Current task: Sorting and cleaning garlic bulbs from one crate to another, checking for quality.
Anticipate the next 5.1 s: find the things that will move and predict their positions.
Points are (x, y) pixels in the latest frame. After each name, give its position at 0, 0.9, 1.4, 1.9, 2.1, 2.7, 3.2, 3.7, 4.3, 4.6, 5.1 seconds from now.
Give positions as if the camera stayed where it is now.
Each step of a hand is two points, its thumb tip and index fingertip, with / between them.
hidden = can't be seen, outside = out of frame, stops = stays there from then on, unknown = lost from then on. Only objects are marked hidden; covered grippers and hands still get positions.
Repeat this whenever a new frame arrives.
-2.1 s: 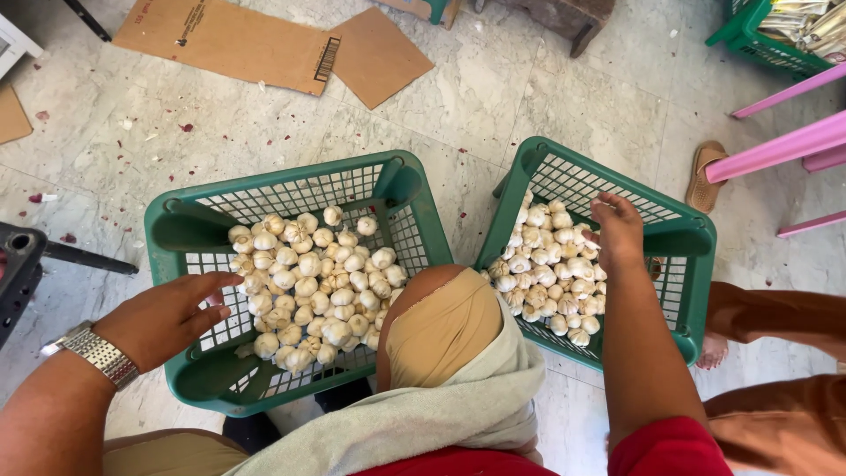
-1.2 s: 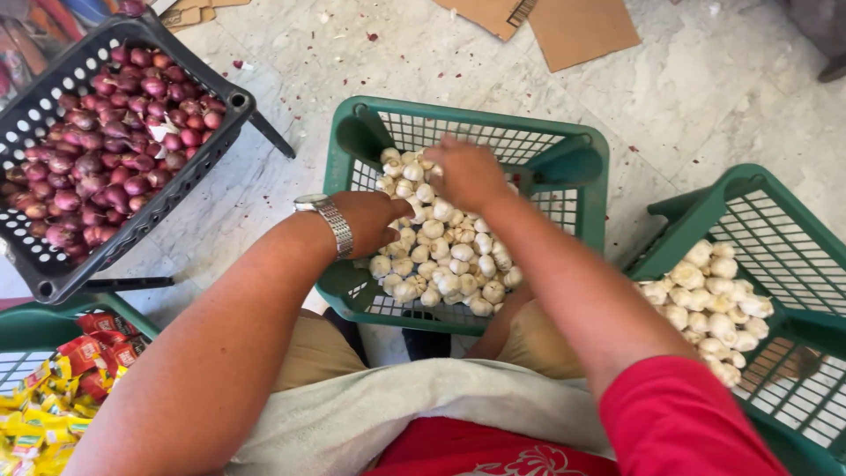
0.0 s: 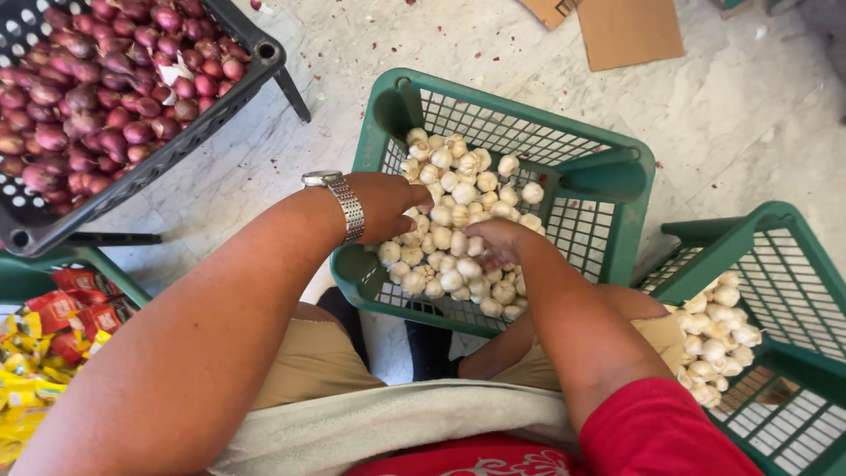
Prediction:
handful of white garlic bulbs: hidden hidden hidden hidden hidden hidden hidden hidden (487, 245) (482, 214) hidden
left hand: (412, 229)/(428, 208) (410, 226)/(428, 203) (404, 223)/(421, 201) (393, 222)/(410, 201) (393, 225)/(411, 203) (396, 225)/(414, 203) (392, 225)/(410, 203) (394, 228)/(412, 207) stops
right hand: (465, 231)/(467, 238) (452, 271)/(441, 262) (428, 268)/(420, 263) (432, 270)/(425, 265) (442, 288)/(426, 276) (432, 278)/(419, 266) (438, 285)/(432, 273) (512, 205)/(519, 187) (475, 251)/(467, 233) (459, 205)/(466, 199) (478, 219)/(460, 198)

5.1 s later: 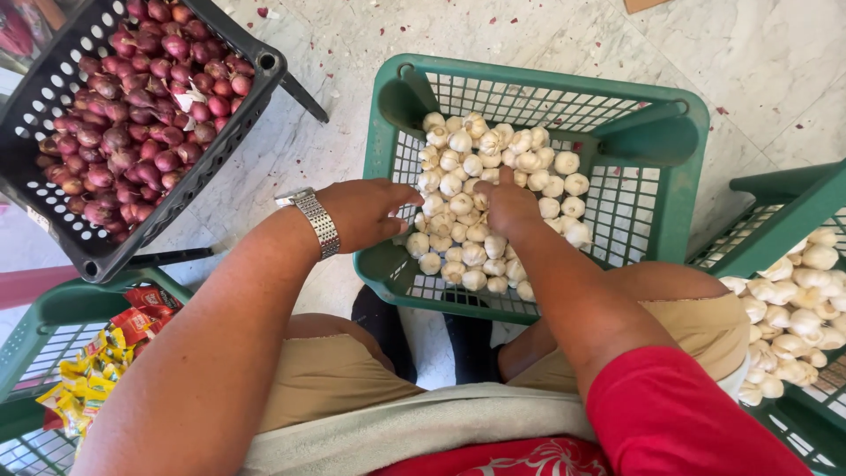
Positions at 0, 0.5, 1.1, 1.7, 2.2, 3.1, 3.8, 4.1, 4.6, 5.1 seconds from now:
handful of white garlic bulbs: hidden hidden hidden (491, 140) (534, 154) (540, 154) (530, 154) (526, 165) (495, 168) (515, 183)
left hand: (404, 229)/(420, 204) (403, 231)/(419, 209) (401, 230)/(417, 207) (436, 188)/(455, 154) (515, 173)/(542, 125) (514, 167)/(535, 122) (510, 179)/(508, 141) (505, 185)/(498, 151) (476, 181)/(487, 141) (501, 191)/(514, 131)
right hand: (496, 207)/(475, 187) (494, 211)/(478, 191) (489, 212)/(482, 191) (481, 150)/(484, 130) (522, 166)/(522, 138) (525, 182)/(538, 138) (535, 169)/(524, 150) (528, 166)/(508, 155) (499, 171)/(485, 163) (518, 152)/(482, 156)

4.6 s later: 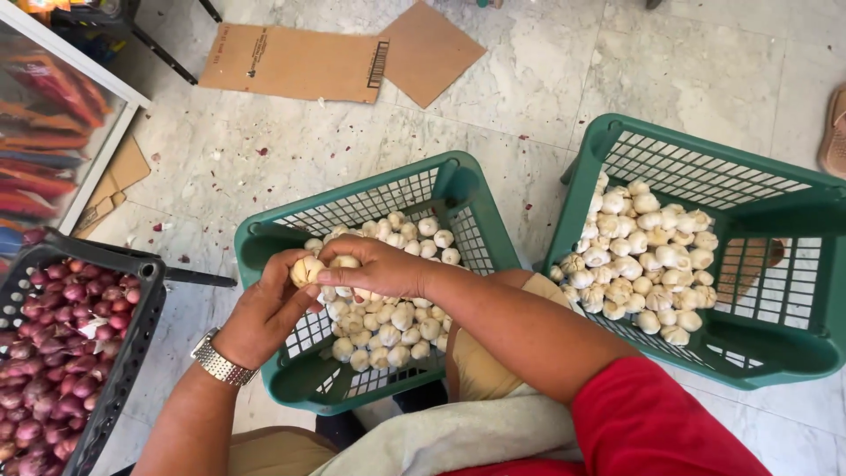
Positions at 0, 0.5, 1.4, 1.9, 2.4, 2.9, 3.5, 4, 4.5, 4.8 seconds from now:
handful of white garlic bulbs: (325, 274) (346, 276) (344, 265) (342, 256) (339, 253) (341, 280) (338, 287) (343, 243) (602, 188) (669, 245)
left hand: (314, 291)/(310, 258) (332, 290)/(319, 244) (322, 293)/(312, 251) (325, 295)/(317, 252) (322, 295)/(317, 249) (327, 294)/(322, 251) (319, 300)/(312, 259) (298, 308)/(296, 266) (292, 318)/(299, 284) (293, 322)/(301, 289)
right hand: (322, 277)/(318, 274) (335, 254)/(321, 267) (347, 248)/(332, 233) (362, 252)/(342, 217) (357, 258)/(337, 216) (342, 256)/(324, 256) (324, 292)/(312, 270) (329, 229)/(333, 217) (602, 174)/(607, 165) (680, 238)/(669, 232)

